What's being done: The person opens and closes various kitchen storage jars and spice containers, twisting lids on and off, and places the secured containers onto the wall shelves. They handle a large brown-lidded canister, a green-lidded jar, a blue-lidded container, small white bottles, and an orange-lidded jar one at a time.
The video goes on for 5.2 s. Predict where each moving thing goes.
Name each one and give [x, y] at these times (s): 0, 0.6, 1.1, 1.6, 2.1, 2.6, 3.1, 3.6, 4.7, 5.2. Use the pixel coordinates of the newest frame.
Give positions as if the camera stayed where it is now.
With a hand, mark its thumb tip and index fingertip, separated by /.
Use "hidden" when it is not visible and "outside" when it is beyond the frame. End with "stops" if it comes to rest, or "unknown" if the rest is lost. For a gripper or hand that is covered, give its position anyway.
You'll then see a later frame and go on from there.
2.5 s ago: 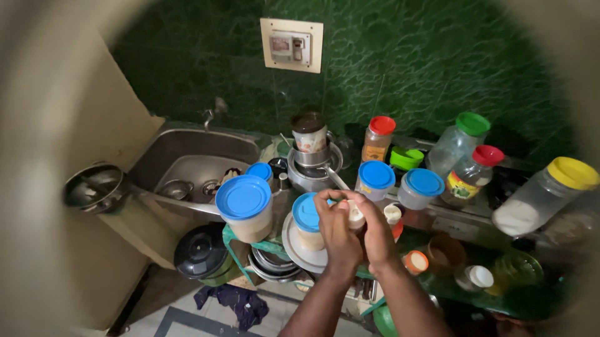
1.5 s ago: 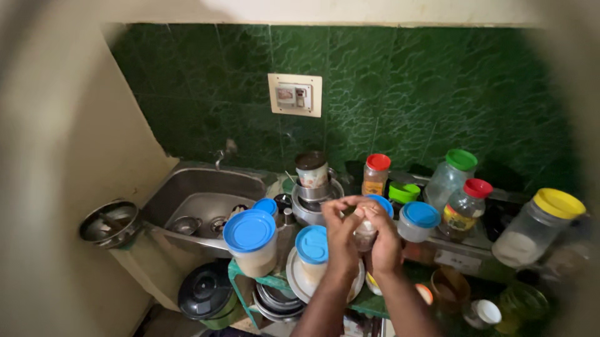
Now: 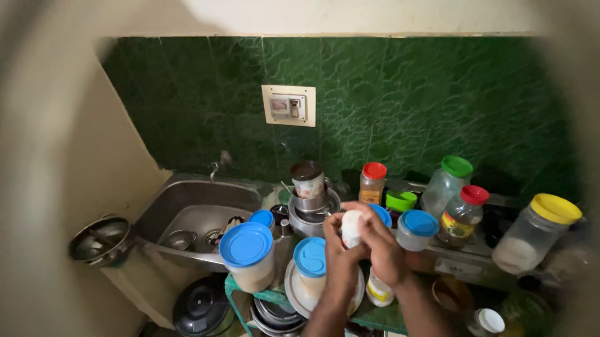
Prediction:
small white bottle with white cap: [352, 229] [351, 245] [343, 249] [348, 254] [342, 245] [341, 243] [344, 257] [343, 235] [365, 250] [376, 261]
small white bottle with cream cap: [385, 247] [385, 247] [385, 247] [385, 247] [385, 247] [385, 247] [385, 247] [385, 247] [385, 247] [395, 256]
left hand: [365, 243]/[350, 217] [333, 233]/[355, 232] [334, 231]/[348, 236] [321, 216]/[360, 238] [305, 219]/[346, 224] [305, 229]/[339, 222] [311, 232]/[350, 228] [331, 240]/[336, 227] [377, 264]/[363, 244] [387, 270]/[378, 256]
right hand: [362, 220]/[344, 210] [357, 234]/[339, 227] [353, 241]/[336, 222] [350, 254]/[347, 237] [339, 251]/[340, 223] [333, 251]/[345, 231] [336, 268]/[342, 243] [345, 241]/[351, 216] [402, 258]/[416, 241] [386, 268]/[402, 246]

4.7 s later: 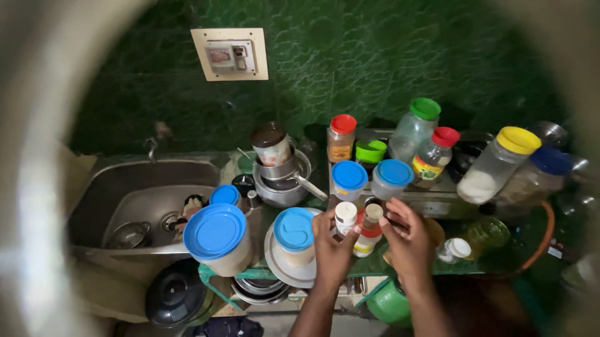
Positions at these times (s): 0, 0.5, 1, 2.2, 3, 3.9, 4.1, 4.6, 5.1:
small white bottle with white cap: [345, 218] [357, 224] [362, 222] outside outside outside outside outside outside
small white bottle with cream cap: [372, 215] [374, 217] [383, 215] outside outside outside outside outside outside
left hand: [358, 230]/[342, 212] [366, 231]/[356, 219] [370, 231]/[355, 214] outside outside outside outside outside outside
right hand: [382, 219]/[393, 200] [363, 228]/[376, 204] [373, 226]/[380, 207] outside outside outside outside outside outside

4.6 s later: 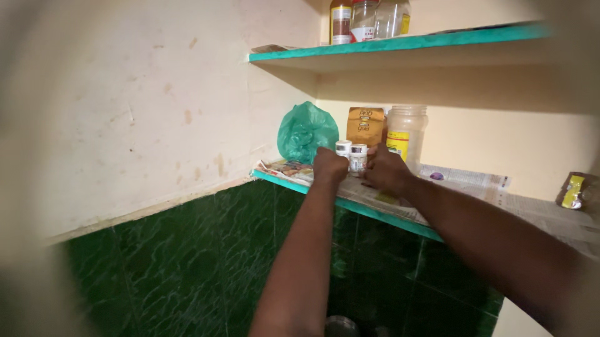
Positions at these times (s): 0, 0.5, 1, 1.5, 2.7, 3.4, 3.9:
small white bottle with white cap: [343, 152] [348, 152] [349, 150] [347, 151] [438, 270] hidden hidden
small white bottle with cream cap: [358, 158] [363, 158] [363, 156] [362, 155] [466, 273] hidden hidden
left hand: [339, 159]/[330, 156] [355, 173]/[352, 173] [349, 171]/[348, 164] [346, 174]/[346, 172] outside unknown
right hand: [358, 176]/[371, 157] [363, 184]/[368, 177] [359, 183]/[362, 171] [351, 176]/[356, 178] outside outside unknown

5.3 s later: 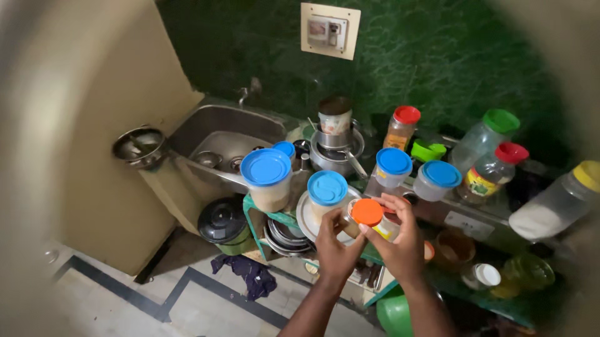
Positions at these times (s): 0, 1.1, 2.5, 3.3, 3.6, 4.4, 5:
small spice jar with yellow label: [361, 225] [380, 232] [358, 243] hidden hidden hidden [349, 203]
orange jar lid: [367, 212] [388, 220] [362, 227] [371, 227] [380, 222] [374, 232] [349, 186]
left hand: [365, 229]/[343, 210] [385, 242]/[372, 211] [367, 262]/[375, 227] [367, 255]/[383, 218] [386, 246]/[390, 212] [381, 263]/[381, 227] [370, 209]/[341, 183]
right hand: [363, 227]/[384, 195] [371, 231]/[397, 196] [353, 240]/[362, 201] [348, 240]/[357, 217] [358, 225]/[369, 211] [356, 242]/[358, 226] [390, 208]/[386, 183]

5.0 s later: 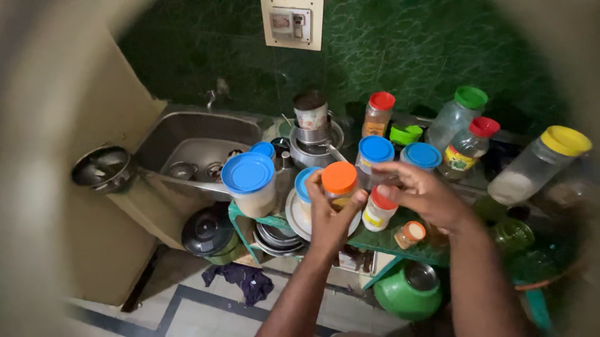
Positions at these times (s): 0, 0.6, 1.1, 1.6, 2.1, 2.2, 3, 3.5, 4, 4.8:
small spice jar with yellow label: [339, 194] [358, 219] [340, 228] stops
orange jar lid: [338, 177] [358, 207] [343, 218] [339, 217] stops
small clear spice jar: [406, 238] [406, 238] [406, 238] [406, 238] [406, 238] [406, 238] [414, 240] [410, 247] [409, 246] [357, 252]
orange jar lid: [415, 230] [415, 230] [415, 230] [415, 230] [415, 230] [415, 230] [421, 232] [408, 242] [424, 235] [365, 242]
left hand: [363, 198]/[330, 174] [359, 227]/[345, 202] [340, 233]/[331, 218] [361, 208]/[361, 206] [439, 208]/[437, 199] [437, 222]/[432, 209] [418, 248]/[407, 221] [421, 256]/[409, 232] [417, 259]/[401, 231] [369, 260]/[348, 231]
right hand: [383, 194]/[375, 169] [366, 228]/[370, 206] [346, 237]/[350, 214] [367, 211]/[366, 204] [473, 219]/[469, 205] [479, 232]/[473, 221] [419, 246]/[425, 237] [418, 245]/[416, 246] [431, 233]/[431, 231] [362, 258]/[368, 223]

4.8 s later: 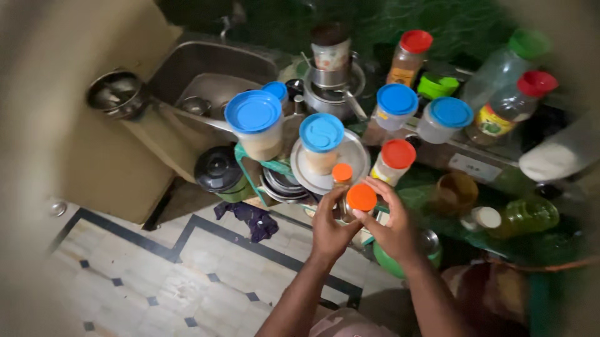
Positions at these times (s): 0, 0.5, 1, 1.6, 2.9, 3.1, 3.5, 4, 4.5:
small clear spice jar: [352, 208] [316, 204] [289, 194] [277, 194] [299, 197] [299, 195] [298, 194] [294, 189] [299, 188]
orange jar lid: [361, 198] [322, 193] [297, 184] [280, 182] [306, 186] [300, 182] [302, 181] [295, 176] [300, 175]
left hand: [364, 217]/[346, 187] [328, 214]/[310, 181] [298, 204]/[279, 177] [288, 200]/[267, 172] [308, 202]/[290, 175] [309, 202]/[290, 175] [309, 202]/[288, 176] [306, 196]/[288, 168] [308, 196]/[293, 168]
right hand: [356, 212]/[367, 179] [322, 212]/[326, 169] [281, 197]/[305, 166] [278, 196]/[295, 156] [294, 198]/[319, 155] [294, 203]/[318, 155] [292, 197]/[323, 155] [294, 191]/[313, 148] [295, 191]/[308, 155]

